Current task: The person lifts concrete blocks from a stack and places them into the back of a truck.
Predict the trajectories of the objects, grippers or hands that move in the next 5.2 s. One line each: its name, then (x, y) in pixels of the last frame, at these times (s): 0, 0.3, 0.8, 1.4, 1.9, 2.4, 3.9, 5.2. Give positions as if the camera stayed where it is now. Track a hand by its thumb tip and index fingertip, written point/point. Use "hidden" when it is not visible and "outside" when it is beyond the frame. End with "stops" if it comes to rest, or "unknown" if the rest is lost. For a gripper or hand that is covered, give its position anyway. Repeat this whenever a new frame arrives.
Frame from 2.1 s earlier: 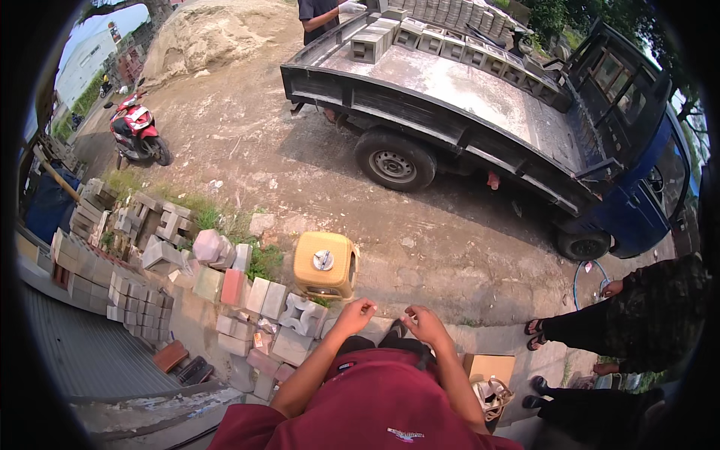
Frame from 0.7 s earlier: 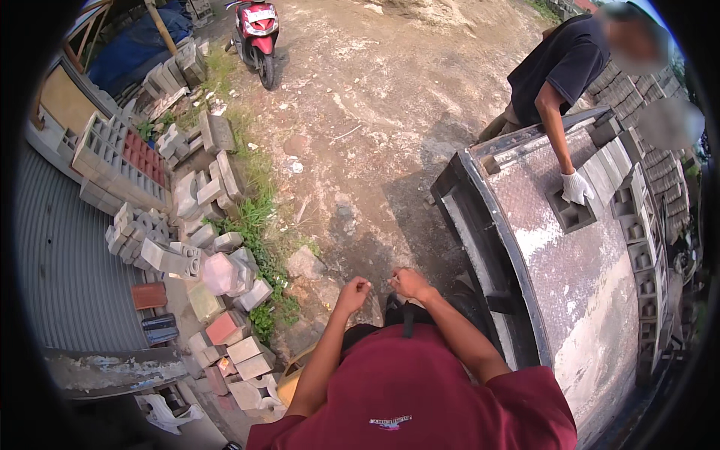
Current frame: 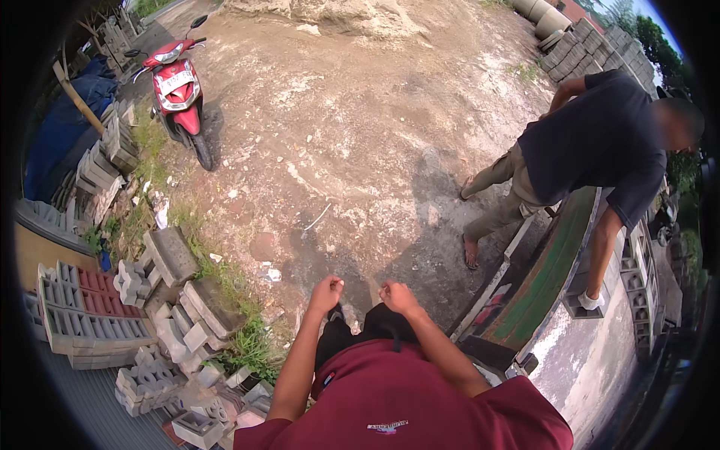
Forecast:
left hand: (342, 283)/(339, 283) (356, 224)/(352, 224) (405, 117)/(403, 119) (431, 49)/(429, 51) (455, 37)/(453, 39) (476, 18)/(475, 18) outside outside
right hand: (381, 292)/(385, 288) (375, 226)/(380, 226) (422, 125)/(426, 127) (445, 59)/(447, 63) (467, 37)/(468, 40) (483, 23)/(485, 24) outside outside

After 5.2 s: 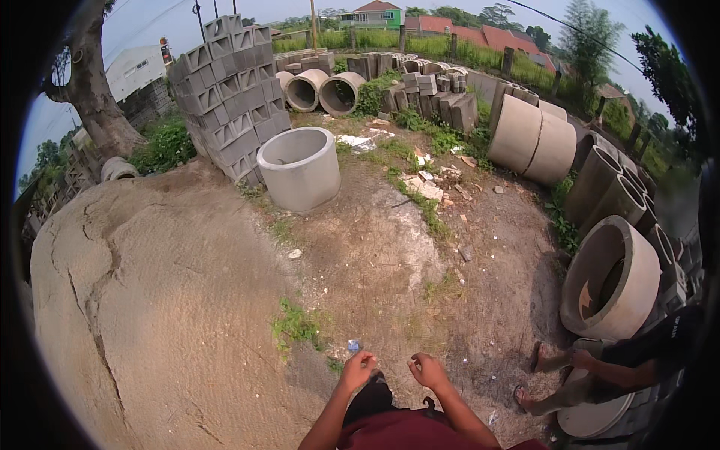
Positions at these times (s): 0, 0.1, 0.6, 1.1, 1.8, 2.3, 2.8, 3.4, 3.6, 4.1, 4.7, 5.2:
left hand: (374, 357)/(372, 354) (368, 334)/(366, 331) (360, 248)/(356, 251) (362, 179)/(359, 182) (346, 133)/(344, 136) (337, 105)/(336, 107) (321, 99)/(320, 101) (302, 95)/(301, 97) (297, 91)/(296, 92) (281, 94)/(279, 95) (261, 99)/(257, 98) (258, 105)/(254, 106)
right hand: (410, 364)/(414, 359) (405, 341)/(409, 336) (387, 240)/(391, 240) (379, 179)/(382, 179) (363, 135)/(366, 136) (350, 105)/(351, 106) (331, 95)/(332, 96) (309, 92)/(309, 92) (302, 90)/(303, 90) (289, 92)/(289, 92) (269, 95)/(268, 92) (269, 99)/(268, 98)

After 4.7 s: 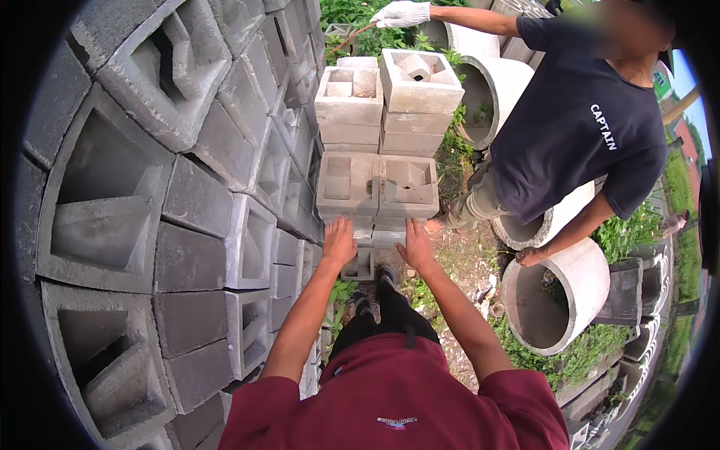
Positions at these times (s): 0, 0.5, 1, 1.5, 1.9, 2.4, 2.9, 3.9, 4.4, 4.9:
gray concrete ventilation block: (348, 184) (346, 187) (346, 185) (347, 182) (353, 213) (376, 265) (442, 336) outside outside outside
gray concrete ventilation block: (408, 186) (406, 190) (407, 189) (413, 192) (431, 218) (448, 299) (456, 389) outside outside outside
left hand: (355, 240)/(350, 219) (349, 225)/(339, 210) (348, 221)/(342, 210) (352, 208)/(340, 198) (354, 221)/(342, 218) (374, 254)/(364, 261) (448, 328)/(437, 320) outside outside outside
right hand: (397, 244)/(408, 219) (401, 225)/(407, 213) (404, 219)/(404, 215) (408, 220)/(411, 207) (425, 238)/(434, 228) (460, 283)/(458, 297) (478, 390)/(458, 387) outside outside outside

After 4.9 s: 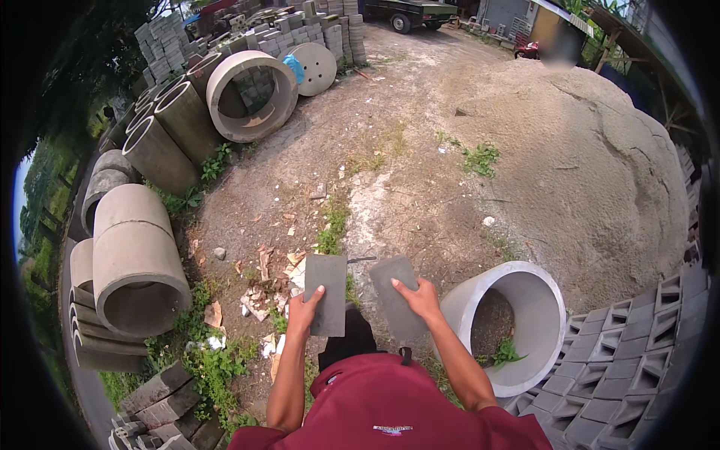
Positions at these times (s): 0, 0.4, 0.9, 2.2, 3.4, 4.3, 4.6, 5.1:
gray concrete ventilation block: (325, 295) (355, 174) (374, 98) (400, 35) (418, 17) (433, 14) (437, 13) (446, 12)
gray concrete ventilation block: (399, 297) (408, 187) (412, 106) (421, 36) (431, 18) (444, 16) (450, 17) (456, 16)
left hand: (322, 289)/(321, 294) (354, 167)/(352, 176) (374, 95)/(371, 101) (399, 33)/(397, 37) (418, 15)/(416, 18) (433, 12)/(432, 14) (437, 11)/(436, 14) (445, 11)/(445, 13)
right hand: (393, 282)/(404, 285) (409, 170)/(411, 182) (412, 96)/(413, 105) (419, 32)/(421, 36) (430, 17)/(431, 19) (447, 14)/(446, 16) (452, 16)/(451, 18) (457, 14)/(457, 16)

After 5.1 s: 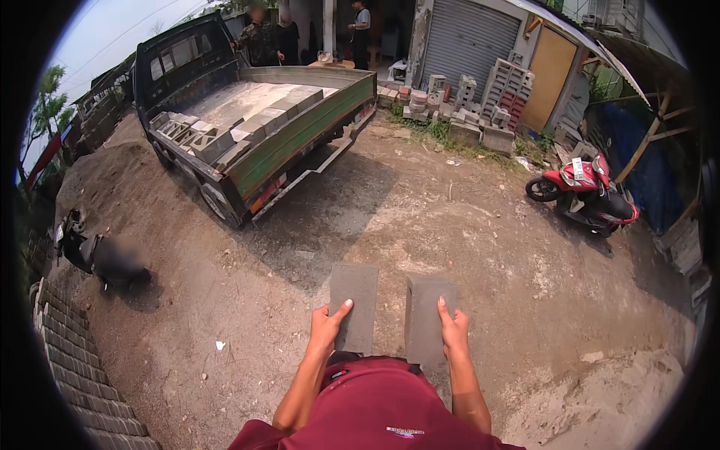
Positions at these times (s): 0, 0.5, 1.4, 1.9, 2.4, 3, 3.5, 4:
gray concrete ventilation block: (353, 307) (365, 165) (337, 70) (326, 68) (320, 83) (318, 98) stops
gray concrete ventilation block: (431, 319) (415, 163) (371, 56) (347, 57) (338, 71) (333, 78) stops
left hand: (349, 302)/(350, 307) (361, 162)/(362, 170) (335, 64)/(335, 68) (326, 63)/(325, 68) (318, 80)/(320, 85) (316, 95)/(317, 101) (323, 94)/(311, 99) (331, 99)/(318, 91)
right hand: (442, 299)/(437, 308) (424, 159)/(420, 167) (379, 53)/(375, 56) (348, 56)/(347, 61) (336, 70)/(338, 75) (330, 79)/(332, 84) (329, 83)/(331, 89) (329, 85)/(331, 91)

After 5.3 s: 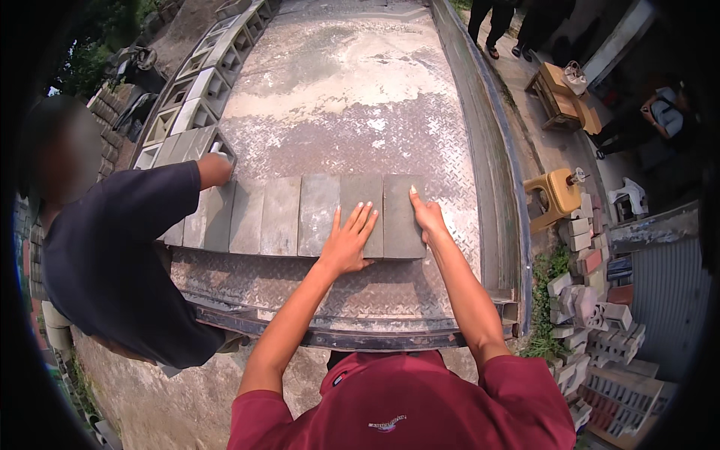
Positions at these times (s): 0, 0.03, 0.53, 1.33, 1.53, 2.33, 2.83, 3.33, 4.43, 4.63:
gray concrete ventilation block: (404, 216) (404, 216) (401, 216) (402, 216) (404, 214) (391, 247) (391, 247) (391, 247) hidden hidden
left hand: (369, 263)/(376, 212) (370, 264)/(376, 212) (400, 182)/(386, 166) (397, 179)/(386, 176) (391, 190)/(387, 170) (295, 360)/(280, 349) (296, 448)/(288, 447) outside (143, 437)/(143, 438) (133, 432)/(134, 433)
right hand: (411, 189)/(412, 209) (411, 189)/(411, 209) (419, 204)/(411, 209) (422, 221)/(411, 227) (421, 222)/(418, 227) (319, 337)/(325, 333) (291, 422)/(292, 416) outside/(227, 446) (134, 422)/(133, 419) (127, 414)/(126, 411)

